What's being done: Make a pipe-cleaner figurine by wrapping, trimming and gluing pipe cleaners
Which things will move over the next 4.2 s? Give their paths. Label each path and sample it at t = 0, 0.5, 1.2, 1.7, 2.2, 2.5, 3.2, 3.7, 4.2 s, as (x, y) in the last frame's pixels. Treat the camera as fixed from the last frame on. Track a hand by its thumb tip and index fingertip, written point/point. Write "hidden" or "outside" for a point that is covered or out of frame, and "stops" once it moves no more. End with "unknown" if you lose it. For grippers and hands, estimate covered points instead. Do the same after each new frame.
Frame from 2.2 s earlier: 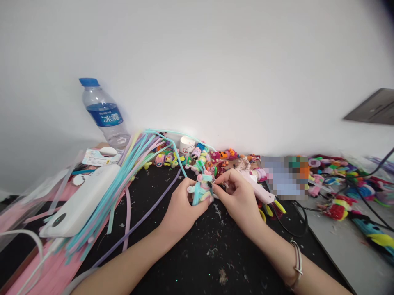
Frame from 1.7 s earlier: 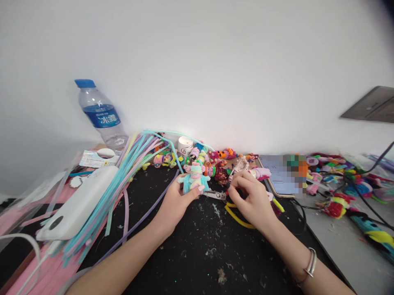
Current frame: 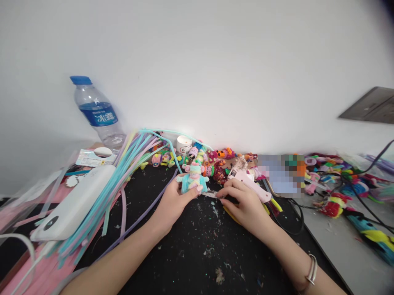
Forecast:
pastel turquoise pipe-cleaner figurine: (193, 179) (194, 179) (196, 181) (204, 192) (206, 195) stops
left hand: (201, 186)/(196, 175) (201, 186)/(197, 176) (204, 188)/(200, 179) (212, 202)/(208, 188) (213, 205)/(211, 190) (213, 207)/(212, 192) (213, 205)/(212, 195) stops

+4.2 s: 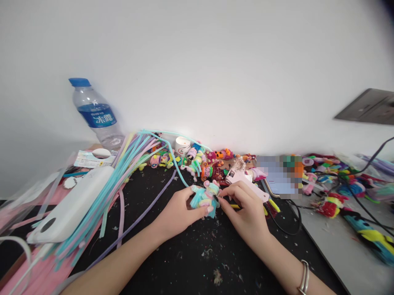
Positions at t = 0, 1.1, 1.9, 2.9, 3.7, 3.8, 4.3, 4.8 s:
pastel turquoise pipe-cleaner figurine: (206, 197) (206, 198) (205, 198) (206, 199) (205, 199) (204, 195) (197, 181) (197, 184)
left hand: (212, 207)/(211, 197) (212, 207)/(211, 197) (213, 208)/(210, 196) (213, 208)/(211, 196) (213, 208)/(209, 197) (212, 204)/(209, 192) (197, 185)/(196, 173) (195, 181)/(199, 177)
right hand: (223, 197)/(221, 198) (223, 196)/(221, 197) (222, 196)/(216, 182) (223, 196)/(214, 186) (222, 197)/(213, 185) (220, 197)/(214, 182) (229, 195)/(218, 185) (228, 196)/(218, 190)

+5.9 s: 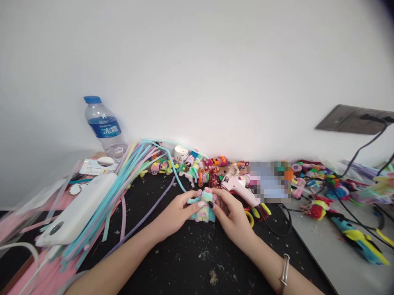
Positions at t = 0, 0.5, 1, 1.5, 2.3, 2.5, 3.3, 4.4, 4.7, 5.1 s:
pastel turquoise pipe-cleaner figurine: (204, 206) (204, 207) (202, 200) (202, 202) (202, 204) (202, 205) (203, 206) (200, 197) (201, 198) (204, 201)
left hand: (205, 204)/(209, 195) (206, 203)/(210, 195) (205, 201)/(206, 189) (207, 205)/(203, 201) (207, 202)/(206, 200) (206, 202)/(206, 200) (206, 202)/(206, 200) (202, 203)/(207, 200) (200, 202)/(207, 204) (203, 200)/(209, 200)
right hand: (213, 204)/(207, 191) (214, 204)/(208, 192) (218, 200)/(215, 197) (213, 203)/(211, 201) (215, 204)/(211, 202) (217, 205)/(211, 202) (216, 203)/(212, 200) (215, 208)/(206, 203) (213, 210)/(204, 202) (214, 204)/(208, 199)

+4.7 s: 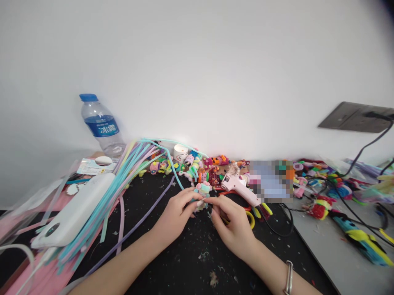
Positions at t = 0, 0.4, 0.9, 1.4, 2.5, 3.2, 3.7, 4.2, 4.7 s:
pastel turquoise pipe-cleaner figurine: (201, 198) (204, 201) (205, 206) (202, 201) stops
left hand: (200, 202)/(207, 204) (203, 200)/(209, 200) (206, 202)/(212, 202) (205, 204)/(207, 204) (202, 203)/(206, 203) (204, 205)/(195, 197) (202, 205)/(194, 193) (203, 206)/(195, 185) (205, 210)/(202, 185)
right hand: (213, 211)/(204, 202) (214, 204)/(208, 199) (213, 207)/(208, 204) (214, 205)/(208, 204) (213, 203)/(214, 213) (212, 202)/(214, 211) (211, 202)/(215, 209) (211, 202)/(213, 208) (214, 206)/(212, 211)

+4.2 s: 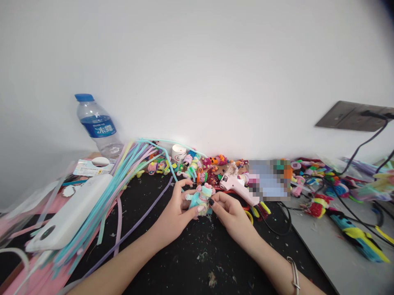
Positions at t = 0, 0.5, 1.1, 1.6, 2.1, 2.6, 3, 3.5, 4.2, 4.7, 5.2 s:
pastel turquoise pipe-cleaner figurine: (201, 200) (201, 202) (201, 202) (200, 201) (201, 201) (201, 201) (201, 202) (200, 206) (199, 210) stops
left hand: (202, 206)/(194, 186) (203, 211)/(200, 185) (204, 210)/(202, 186) (204, 208)/(201, 186) (203, 208)/(201, 186) (203, 211)/(202, 187) (203, 209)/(204, 189) (202, 204)/(205, 192) (203, 203)/(203, 195) (203, 205)/(205, 198) (204, 207)/(205, 198)

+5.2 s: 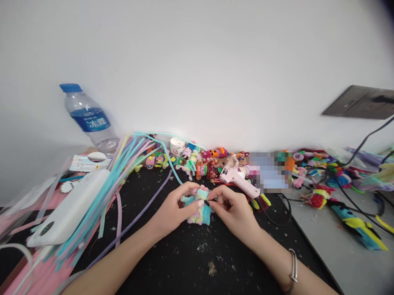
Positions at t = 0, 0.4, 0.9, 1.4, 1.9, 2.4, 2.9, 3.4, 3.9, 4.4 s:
pastel turquoise pipe-cleaner figurine: (198, 206) (199, 206) (199, 204) (199, 205) (200, 207) (201, 209) (202, 210) (201, 207) (200, 199) (200, 198)
left hand: (203, 201)/(205, 191) (203, 200)/(204, 191) (204, 197)/(203, 192) (203, 198)/(204, 191) (201, 193)/(203, 193) (203, 195)/(203, 198) (204, 197)/(203, 200) (202, 196)/(204, 196) (196, 187)/(200, 182) (195, 186)/(200, 177)
right hand: (211, 201)/(210, 201) (211, 200)/(210, 199) (211, 200)/(210, 198) (211, 200)/(209, 198) (208, 204)/(211, 200) (206, 204)/(209, 207) (208, 203)/(206, 206) (209, 201)/(215, 199) (224, 190)/(222, 193) (220, 192)/(216, 192)

